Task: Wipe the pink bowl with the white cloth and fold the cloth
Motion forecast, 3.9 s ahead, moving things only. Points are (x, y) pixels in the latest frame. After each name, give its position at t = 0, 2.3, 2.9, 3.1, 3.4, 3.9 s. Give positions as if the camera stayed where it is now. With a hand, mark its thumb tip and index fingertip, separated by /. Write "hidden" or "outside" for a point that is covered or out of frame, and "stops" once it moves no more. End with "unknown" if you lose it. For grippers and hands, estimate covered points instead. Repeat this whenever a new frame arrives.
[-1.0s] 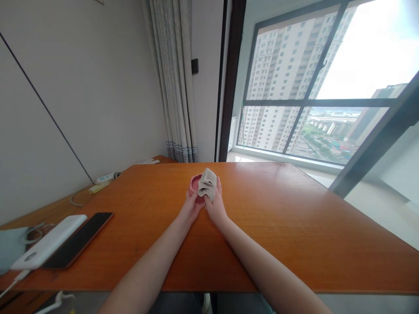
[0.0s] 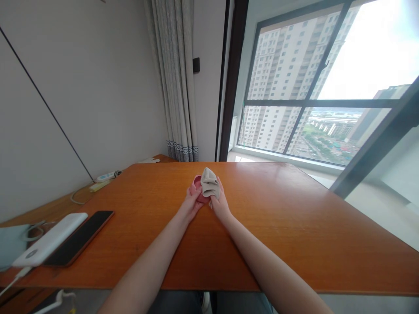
pink bowl: (200, 190) (205, 195) (211, 207) (206, 200) (200, 188) (194, 184)
white cloth: (210, 182) hidden (217, 193) (213, 187) (222, 184) (210, 187)
left hand: (202, 187)/(198, 180) (200, 187)/(202, 182) (206, 190)/(213, 193) (202, 187)/(205, 186) (195, 183)/(196, 179) (190, 182)/(191, 178)

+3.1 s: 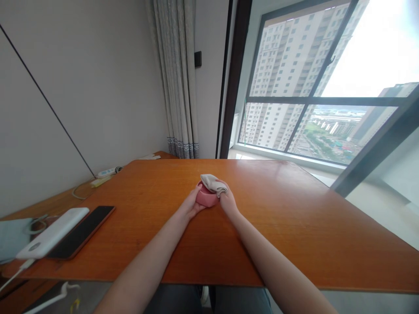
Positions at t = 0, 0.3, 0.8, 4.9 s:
pink bowl: (207, 196) (201, 185) (195, 181) (207, 187)
white cloth: (213, 184) (223, 181) (211, 184) hidden
left hand: (202, 184)/(206, 183) (195, 180)/(197, 176) (191, 178)/(192, 175) (203, 185)/(202, 180)
right hand: (217, 189)/(214, 181) (224, 186)/(223, 177) (209, 192)/(208, 184) unknown

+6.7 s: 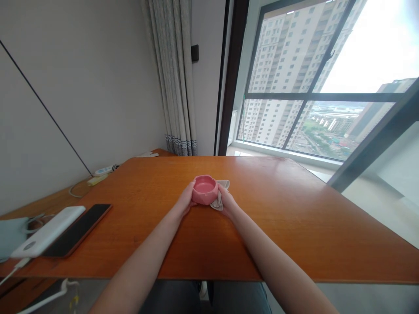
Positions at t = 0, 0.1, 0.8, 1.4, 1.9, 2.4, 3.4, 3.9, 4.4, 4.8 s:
pink bowl: (205, 189) (203, 187) (205, 187) (208, 187) (210, 189) (196, 180) (254, 181) (264, 186) (265, 186) (267, 187)
white cloth: (221, 194) (217, 195) (222, 190) (224, 190) (226, 189) (213, 194) (211, 198) (211, 198) (209, 198) (207, 195)
left hand: (195, 181)/(202, 185) (194, 181)/(200, 184) (199, 182)/(202, 185) (201, 183)/(206, 186) (199, 181)/(209, 188) (191, 178)/(196, 180) (216, 203)/(217, 201) (218, 209)/(218, 204) (216, 208)/(214, 209) (194, 184)/(194, 184)
right hand: (215, 183)/(209, 184) (215, 183)/(209, 184) (217, 182)/(214, 181) (219, 181)/(214, 182) (220, 181)/(216, 180) (215, 186)/(210, 186) (265, 180)/(260, 182) (275, 184)/(271, 189) (276, 179)/(284, 180) (219, 198)/(217, 192)

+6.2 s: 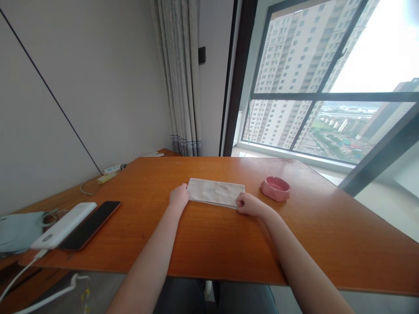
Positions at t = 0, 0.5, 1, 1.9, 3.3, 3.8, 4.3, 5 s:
white cloth: (215, 193) (215, 193) (214, 192) (213, 196) (216, 198) (267, 200) (290, 216) (300, 219)
left hand: (188, 192)/(188, 190) (193, 194)/(188, 196) (193, 195)/(188, 195) (216, 201)/(217, 201) (214, 200)/(208, 192) (212, 202)/(210, 193) (212, 202)/(210, 192) (212, 204)/(219, 198)
right hand: (241, 210)/(243, 210) (237, 206)/(237, 207) (234, 206)/(227, 198) (224, 201)/(219, 202) (224, 199)/(225, 189) (280, 198)/(273, 190) (300, 210)/(297, 201) (210, 200)/(201, 192)

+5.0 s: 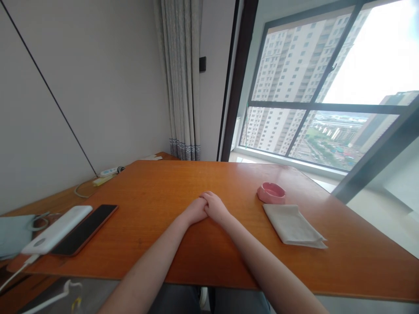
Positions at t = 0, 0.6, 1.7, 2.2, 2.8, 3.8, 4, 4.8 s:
pink bowl: (272, 194) (272, 194) (272, 193) (234, 188) (192, 181) (138, 190) stops
white cloth: (293, 225) (293, 225) (293, 225) (293, 225) (293, 225) (293, 225) (293, 225) (283, 222)
left hand: (210, 209)/(216, 203) (210, 212)/(214, 211) (216, 208)/(210, 212) (217, 208)/(218, 193) (196, 192)/(190, 193) (146, 195)/(141, 199) (146, 195)/(140, 195) (165, 193)/(166, 190)
right hand: (208, 205)/(199, 197) (208, 208)/(199, 202) (267, 197)/(271, 198) (233, 198)/(235, 198) (224, 203)/(224, 190) (225, 211)/(221, 202) (225, 210)/(223, 202) (286, 218)/(288, 219)

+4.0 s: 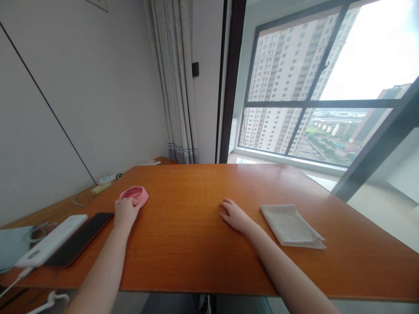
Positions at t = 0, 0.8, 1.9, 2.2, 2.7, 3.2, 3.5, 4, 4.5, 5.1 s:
pink bowl: (134, 197) (133, 198) (133, 198) (133, 198) (133, 198) (136, 197) (136, 196) (195, 190) (195, 188) (138, 194)
white cloth: (291, 226) (279, 224) (118, 238) (117, 240) (107, 239) stops
left hand: (142, 201)/(136, 202) (158, 200)/(160, 196) (110, 230)/(103, 222) (133, 229)/(127, 224) (127, 230)/(123, 223) (139, 198)/(132, 193) (144, 201)/(140, 204) (200, 204)/(195, 205) (200, 200)/(195, 202) (147, 198)/(143, 202)
right hand: (222, 213)/(219, 205) (283, 218)/(286, 219) (214, 229)/(211, 223) (214, 230)/(210, 225) (214, 231)/(210, 226) (213, 232)/(209, 227) (213, 232)/(209, 231) (213, 200)/(215, 192) (216, 194)/(210, 192) (207, 203)/(204, 206)

